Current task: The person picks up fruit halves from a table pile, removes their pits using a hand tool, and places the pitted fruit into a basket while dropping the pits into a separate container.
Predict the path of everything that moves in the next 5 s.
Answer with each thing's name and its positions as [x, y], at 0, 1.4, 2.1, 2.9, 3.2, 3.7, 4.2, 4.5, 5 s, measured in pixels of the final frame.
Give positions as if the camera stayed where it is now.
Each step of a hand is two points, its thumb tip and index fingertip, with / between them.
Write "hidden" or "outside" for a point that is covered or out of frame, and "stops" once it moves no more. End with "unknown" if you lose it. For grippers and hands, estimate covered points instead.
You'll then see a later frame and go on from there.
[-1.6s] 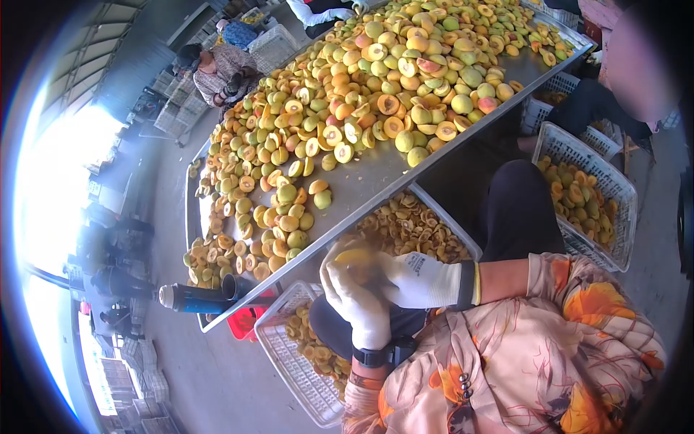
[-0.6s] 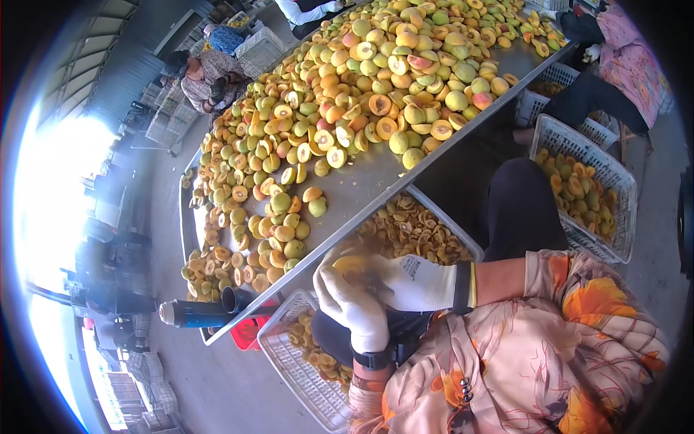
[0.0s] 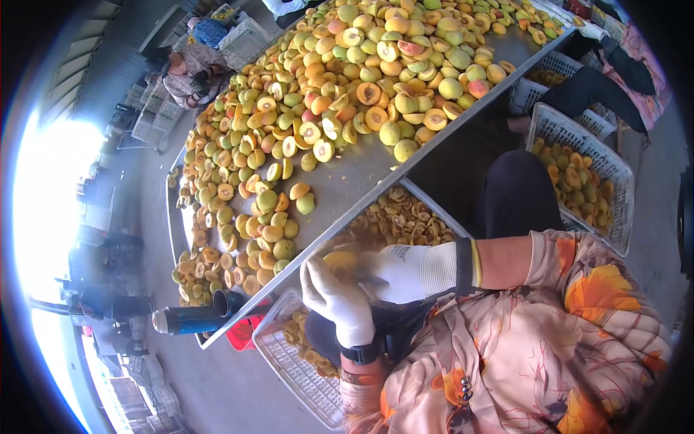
metal pitting tool with dark handle: [369, 278] [383, 272] [392, 268] [384, 279] [385, 286] [421, 249] [405, 250] [379, 263] [395, 297]
yellow peach half: [340, 263] [351, 270] [367, 271] [359, 263] [336, 270] hidden hidden hidden hidden
orange peach half: [299, 191] [299, 191] [299, 191] [299, 191] [299, 191] [299, 191] [300, 210] [344, 253] [358, 282]
left hand: [311, 259]/[325, 247] [321, 268]/[351, 246] [350, 247]/[376, 251] [324, 248]/[362, 244] [293, 265]/[330, 253] [291, 217]/[274, 207] [287, 200]/[295, 191] [313, 242]/[336, 227] [328, 278]/[349, 260]
right hand: [373, 288]/[366, 276] [389, 273]/[386, 260] [402, 275]/[400, 265] [397, 307]/[396, 305] [406, 312]/[410, 310] [435, 256]/[432, 254] [420, 253]/[411, 246] [379, 274]/[372, 258] [390, 306]/[376, 295]

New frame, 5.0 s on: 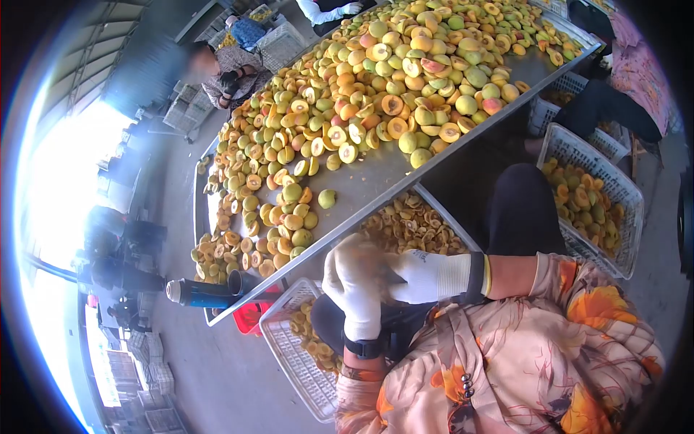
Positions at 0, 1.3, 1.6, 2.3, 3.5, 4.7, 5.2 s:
metal pitting tool with dark handle: [393, 279] [393, 264] [406, 271] [406, 240] [390, 268] [389, 257] [387, 264]
orange peach half: [361, 258] [374, 241] [320, 267] hidden hidden hidden hidden
green peach half: [326, 199] [326, 199] [326, 199] hidden [362, 248] [369, 243] [311, 282]
left hand: [336, 249]/[356, 240] [347, 223]/[375, 221] [306, 256]/[316, 252] [334, 193]/[322, 186] [338, 245]/[353, 228] [343, 221]/[369, 221] [288, 263]/[312, 259]
right hand: [387, 286]/[377, 275] [403, 284]/[399, 281] [424, 280]/[414, 274] [411, 247]/[413, 239] [386, 276]/[384, 259] [395, 279]/[399, 278] [402, 280]/[403, 278]

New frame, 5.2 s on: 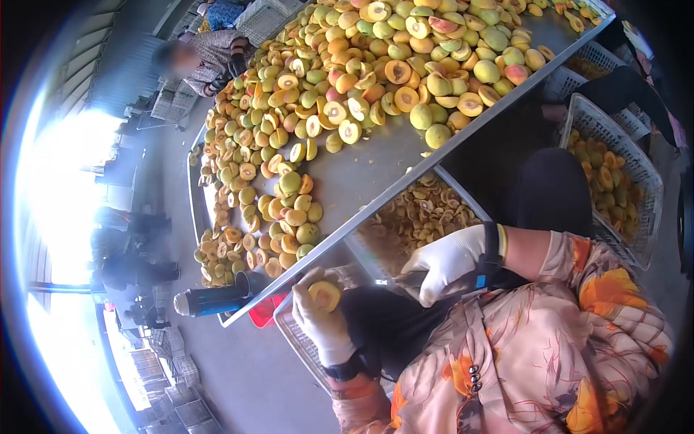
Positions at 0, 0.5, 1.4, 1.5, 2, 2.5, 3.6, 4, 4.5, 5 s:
metal pitting tool with dark handle: [410, 279] [391, 262] [413, 245] [396, 229] [412, 273] [407, 296] [394, 276] [389, 284] [420, 264] [421, 259]
green peach half: [323, 296] [363, 259] hidden hidden hidden hidden hidden hidden hidden hidden
yellow-green peach half: [308, 234] [308, 234] [303, 223] [308, 224] [373, 270] [371, 283] [369, 258] [368, 267] [305, 324] hidden
left hand: [295, 287]/[321, 273] [332, 257]/[356, 248] [319, 229]/[298, 218] [324, 235]/[299, 211] [365, 280]/[360, 241] [345, 285]/[356, 259] [341, 243]/[370, 236] [347, 251]/[374, 243] [289, 314]/[295, 305] [326, 226]/[312, 221]
right hand: [429, 299]/[428, 293] [414, 267]/[411, 258] [423, 252]/[422, 243] [408, 250]/[407, 235] [411, 284]/[413, 271] [403, 300]/[398, 287] [398, 300]/[403, 295] [396, 309]/[407, 304] [428, 291]/[431, 279] [432, 275]/[431, 261]

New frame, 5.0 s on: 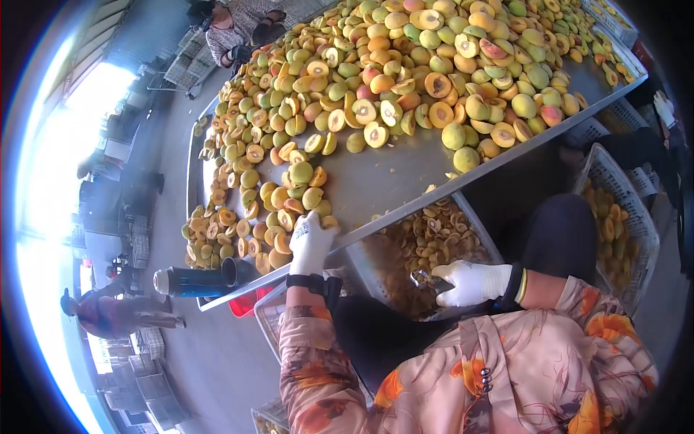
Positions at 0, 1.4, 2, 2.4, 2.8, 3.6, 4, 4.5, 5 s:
metal pitting tool with dark handle: [430, 281] [403, 334] [408, 341] [426, 330] [424, 294] [432, 274] [422, 266] [413, 316] [419, 339]
yellow-orange peach half: [327, 224] [374, 328] [386, 328] [408, 312] [307, 324] hidden hidden hidden hidden
yellow-orange peach half: [302, 233] [302, 233] [302, 233] [302, 233] [302, 233] [313, 229] [320, 226] [381, 300] [392, 335]
left hand: [334, 229]/[319, 220] [347, 313]/[368, 295] [369, 312]/[389, 297] [388, 294]/[413, 278] [295, 306]/[303, 301] [315, 219]/[299, 218] [325, 223]/[312, 222] [348, 300]/[380, 270] [364, 341]/[392, 313]
right hand: [440, 299]/[439, 284] [403, 358]/[393, 339] [417, 371]/[412, 362] [437, 363]/[441, 355] [440, 314]/[437, 301] [436, 285]/[437, 269] [421, 291]/[420, 268] [406, 329]/[403, 304] [410, 352]/[401, 339]

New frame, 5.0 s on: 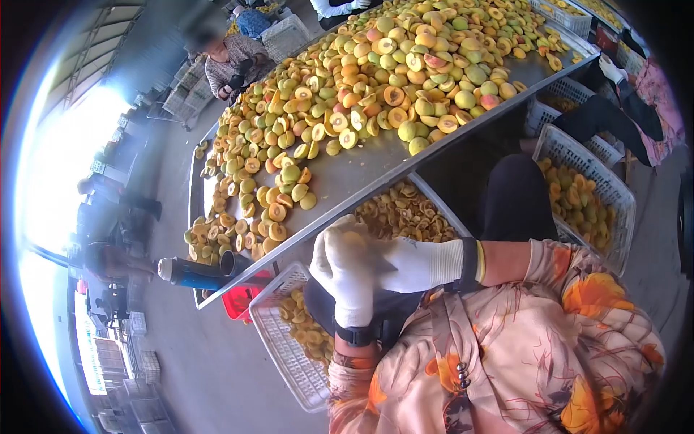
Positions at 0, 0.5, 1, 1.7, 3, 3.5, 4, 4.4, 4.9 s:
metal pitting tool with dark handle: [381, 263] [375, 252] [376, 243] [383, 231] [377, 241] [385, 239] [403, 246] [403, 239] [374, 223]
yellow-orange peach half: [351, 241] [353, 224] [301, 249] hidden hidden hidden hidden hidden hidden
yellow-orange peach half: [276, 231] [276, 231] [276, 231] [286, 220] [359, 222] [367, 218] hidden hidden hidden
orange peach half: [276, 212] [276, 212] [276, 212] [276, 212] [276, 212] [276, 212] [276, 212] [277, 209] [294, 208]
left hand: [326, 230]/[349, 221] [327, 207]/[352, 206] [286, 233]/[305, 231] [287, 214]/[281, 215] [342, 211]/[348, 198] [338, 199]/[360, 198] [275, 252]/[261, 249] [284, 214]/[269, 203] [299, 202]/[296, 195]
right hand: [374, 275]/[365, 264] [375, 268]/[366, 265] [398, 265]/[397, 264] [391, 243]/[392, 234] [379, 256]/[362, 245] [397, 266]/[399, 265] [416, 255]/[413, 246] [411, 244]/[413, 240] [378, 241]/[376, 228]

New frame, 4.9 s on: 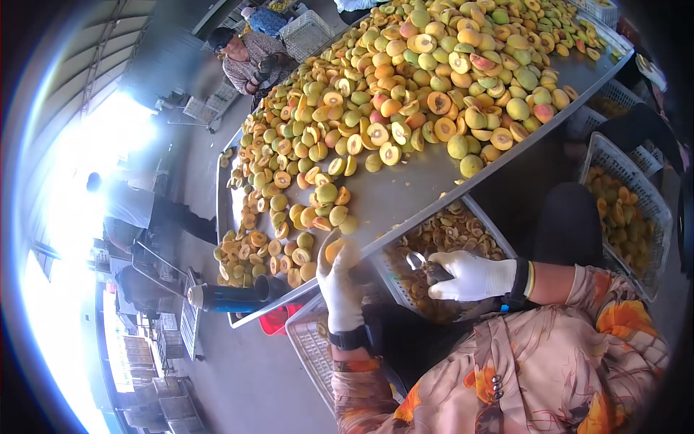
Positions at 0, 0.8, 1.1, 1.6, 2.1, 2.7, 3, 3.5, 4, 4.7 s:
metal pitting tool with dark handle: [429, 269] [446, 306] [446, 303] [452, 294] [452, 296] [458, 272] [454, 274] [428, 271] [443, 306] [439, 304]
orange peach half: [337, 253] [425, 284] [426, 279] [431, 271] [438, 270] hidden hidden hidden hidden hidden
yellow-green peach half: [338, 215] [338, 215] [338, 215] [338, 215] [338, 215] [338, 215] [341, 212] [361, 256] [416, 282] [422, 277]
left hand: [343, 247]/[338, 235] [407, 282]/[414, 257] [406, 269]/[420, 251] [417, 260]/[432, 244] [429, 260]/[436, 247] [318, 289]/[303, 280] [350, 211]/[331, 207] [353, 247]/[356, 237] [391, 289]/[402, 258] [396, 275]/[415, 258]
right hand: [434, 292]/[430, 273] [444, 318]/[427, 286] [446, 324]/[442, 319] [456, 321]/[455, 319] [467, 328]/[470, 325] [467, 281]/[464, 272] [466, 279]/[464, 272] [431, 287]/[429, 270] [437, 319]/[434, 300] [435, 318]/[418, 302]

